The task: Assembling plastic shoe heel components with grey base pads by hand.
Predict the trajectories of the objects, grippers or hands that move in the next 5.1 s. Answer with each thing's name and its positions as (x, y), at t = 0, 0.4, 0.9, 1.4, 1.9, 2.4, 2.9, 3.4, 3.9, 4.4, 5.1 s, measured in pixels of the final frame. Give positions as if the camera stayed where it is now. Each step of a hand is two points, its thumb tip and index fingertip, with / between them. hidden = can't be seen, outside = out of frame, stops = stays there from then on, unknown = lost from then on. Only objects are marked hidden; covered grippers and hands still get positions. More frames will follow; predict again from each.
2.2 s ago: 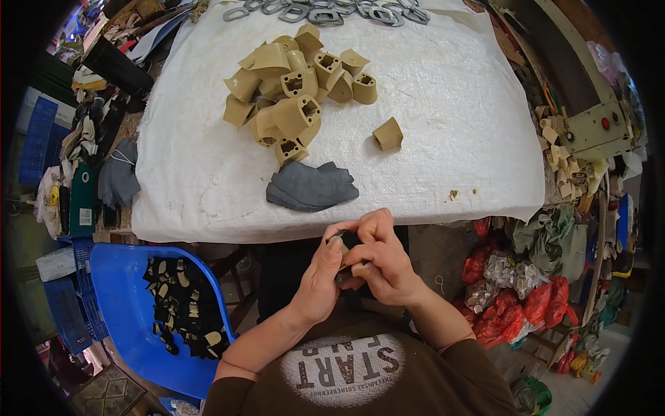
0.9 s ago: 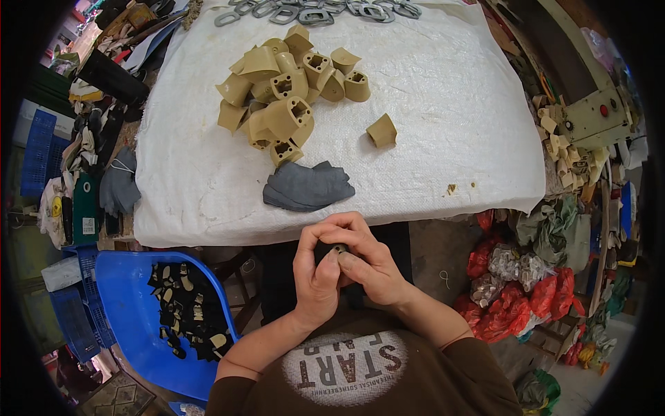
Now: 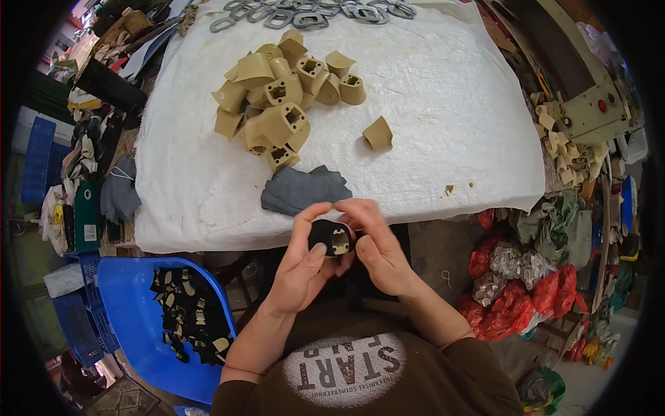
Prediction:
tan plastic heel with black covering: (331, 238) (345, 226) (338, 252) (338, 254) (329, 240) (348, 246) (339, 268) (320, 258) (241, 259) hidden hidden
grey curved pad: (304, 190) (304, 190) (304, 190) (304, 190) (304, 190) (304, 190) (304, 190) (304, 190) (304, 190) (297, 189) (327, 183)
left hand: (323, 254)/(332, 211) (342, 255)/(318, 208) (334, 257)/(334, 216) (341, 255)/(344, 225) (309, 237)/(329, 219) (315, 244)/(319, 220) (325, 242)/(322, 253) (330, 277)/(318, 236) (255, 272)/(235, 248) (190, 298)/(167, 286) (316, 226)/(312, 210)
right hand: (360, 238)/(339, 209) (353, 230)/(344, 198) (356, 227)/(341, 217) (338, 246)/(321, 237) (330, 250)/(319, 217) (350, 238)/(352, 235) (334, 250)/(341, 253) (343, 245)/(333, 236) (326, 224)/(326, 208) (323, 202)/(318, 186) (354, 194)/(354, 188)

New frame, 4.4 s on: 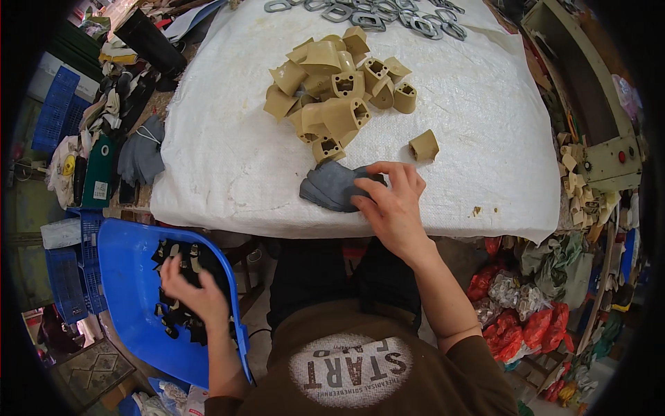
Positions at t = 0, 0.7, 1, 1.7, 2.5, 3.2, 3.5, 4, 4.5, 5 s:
tan plastic shoe heel: (423, 147) (423, 147) (423, 147) (439, 168) (379, 257) (376, 244) (377, 242) (380, 247) (374, 256) (385, 255)
grey curved pad: (339, 184) (375, 183) (333, 202) (345, 212) (336, 231) (346, 234) (355, 238) (362, 245) stops
left hand: (200, 275)/(178, 259) (354, 223)/(354, 207) (325, 200)/(348, 190) (328, 213)/(350, 193) (344, 239)/(370, 211) (336, 242)/(354, 214) (346, 252)/(357, 215) (347, 248)/(356, 215) (369, 261)/(383, 250) (371, 273)/(366, 261)
right hand: (361, 201)/(360, 184) (396, 199)/(400, 194) (426, 182)/(410, 164) (430, 181)/(444, 155) (368, 276)/(394, 239) (368, 263)/(389, 234) (374, 261)/(383, 230) (371, 264)/(384, 235) (367, 279)/(374, 249) (369, 282)/(380, 242)

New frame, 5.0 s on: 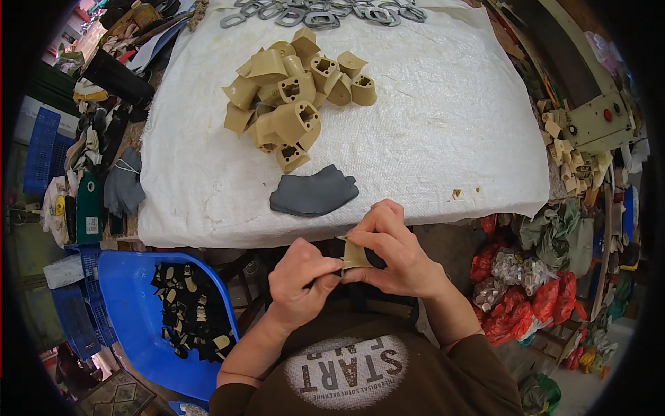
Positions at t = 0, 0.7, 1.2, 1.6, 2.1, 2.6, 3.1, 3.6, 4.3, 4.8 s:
tan plastic shoe heel: (354, 255) (320, 239) (328, 250) (320, 241) (345, 259) (335, 249) (337, 250) (360, 256) (347, 263) (348, 271)
grey curved pad: (334, 251) (335, 222) (344, 241) (320, 256) (360, 255) (348, 247) (348, 239) (342, 256) (334, 260) (336, 266)
left hand: (346, 273)/(339, 262) (327, 254)/(330, 228) (333, 260)/(328, 236) (339, 250)/(321, 230) (335, 263)/(344, 215) (321, 238)/(349, 218) (329, 238)/(358, 245) (331, 264)/(349, 219) (347, 264)/(346, 230) (356, 287)/(355, 238)
right hand: (348, 283)/(350, 242) (353, 329)/(338, 259) (353, 242)/(354, 244) (344, 264)/(339, 242) (367, 259)/(357, 224) (356, 246)/(345, 221) (349, 260)/(351, 254) (351, 283)/(340, 240) (352, 253)/(333, 248) (343, 253)/(334, 258)

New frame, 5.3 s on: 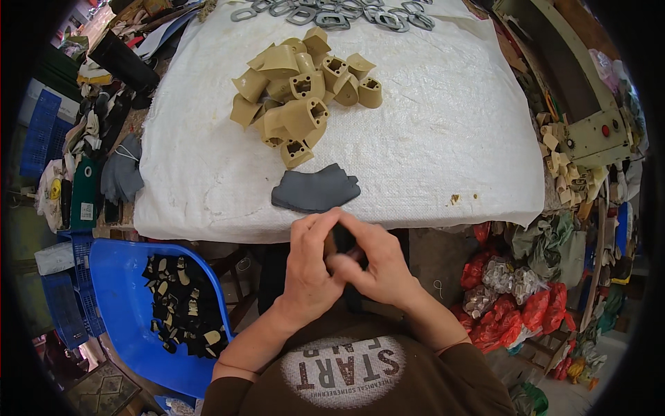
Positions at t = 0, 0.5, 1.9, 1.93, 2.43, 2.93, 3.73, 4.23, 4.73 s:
tan plastic shoe heel: (336, 243) (335, 243) (301, 248) (286, 248) (159, 314) hidden hidden hidden hidden
grey curved pad: (344, 239) (329, 230) (299, 228) (284, 230) (156, 309) hidden hidden hidden hidden
tan plastic shoe heel: (370, 94) (370, 94) (370, 94) (370, 94) (370, 94) (370, 94) (373, 91) (387, 143) (390, 195)
grey curved pad: (315, 189) (315, 189) (315, 189) (315, 189) (315, 189) (308, 185) (308, 196) (306, 206) (310, 220)
left hand: (344, 251)/(323, 203) (336, 251)/(333, 216) (274, 239)/(299, 225) (260, 241)/(283, 225) (162, 309)/(150, 306) (310, 234)/(318, 224) (288, 198)/(313, 182) (287, 207)/(315, 192) (289, 221)/(311, 198)
right hand: (340, 254)/(341, 212) (350, 249)/(340, 220) (341, 242)/(328, 225) (343, 235)/(334, 220) (336, 205)/(333, 187) (329, 182)/(330, 180) (368, 111)/(371, 80) (376, 154)/(385, 127) (381, 214)/(401, 171)

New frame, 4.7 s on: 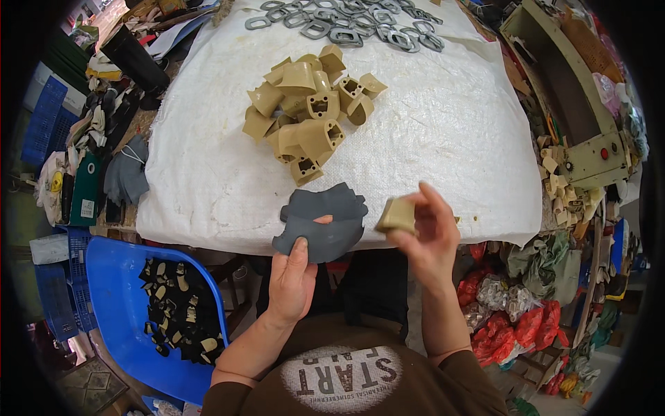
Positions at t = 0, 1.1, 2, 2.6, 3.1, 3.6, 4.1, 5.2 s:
tan plastic shoe heel: (397, 216) (347, 267) (353, 253) (347, 272) (354, 267) (339, 272) (330, 265) (344, 273)
grey curved pad: (318, 237) (311, 256) (336, 253) (332, 262) (335, 262) (357, 257) (344, 255) (363, 266)
left hand: (298, 237)/(319, 215) (309, 262)/(329, 235) (331, 262)/(328, 229) (344, 271)/(358, 256) (347, 285)/(337, 274) (339, 280)/(343, 256) (334, 274)/(332, 252) (339, 272)/(349, 237)
right hand: (386, 233)/(407, 193) (342, 286)/(357, 248) (349, 269)/(356, 243) (341, 300)/(342, 259) (343, 295)/(351, 255) (347, 312)/(339, 266) (351, 265)/(351, 258) (351, 286)/(340, 243)

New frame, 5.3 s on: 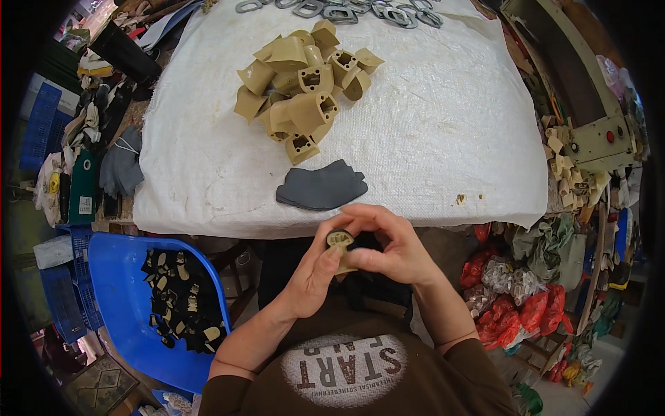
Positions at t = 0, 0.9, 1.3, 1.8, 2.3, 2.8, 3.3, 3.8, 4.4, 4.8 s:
tan plastic shoe heel: (341, 251) (354, 255) (341, 252) (353, 254) (347, 249) (350, 221) (340, 246) (351, 263) (345, 242) (343, 230)
grey curved pad: (363, 242) (338, 253) (327, 243) (337, 249) (333, 248) (335, 221) (331, 233) (339, 250) (344, 228) (327, 229)
left hand: (332, 244)/(349, 217) (344, 256)/(364, 245) (335, 247)/(349, 222) (339, 252)/(355, 224) (340, 265)/(349, 212) (349, 253)/(328, 203) (332, 245)/(334, 204) (352, 258)/(360, 234) (330, 231)/(348, 218) (307, 217)/(354, 218)
right hand: (348, 258)/(342, 213) (363, 260)/(348, 226) (344, 265)/(327, 227) (353, 229)/(335, 235) (357, 237)/(330, 235) (354, 235)/(349, 196) (357, 238)/(347, 216) (348, 244)/(338, 243) (352, 244)/(339, 208) (359, 239)/(354, 232)

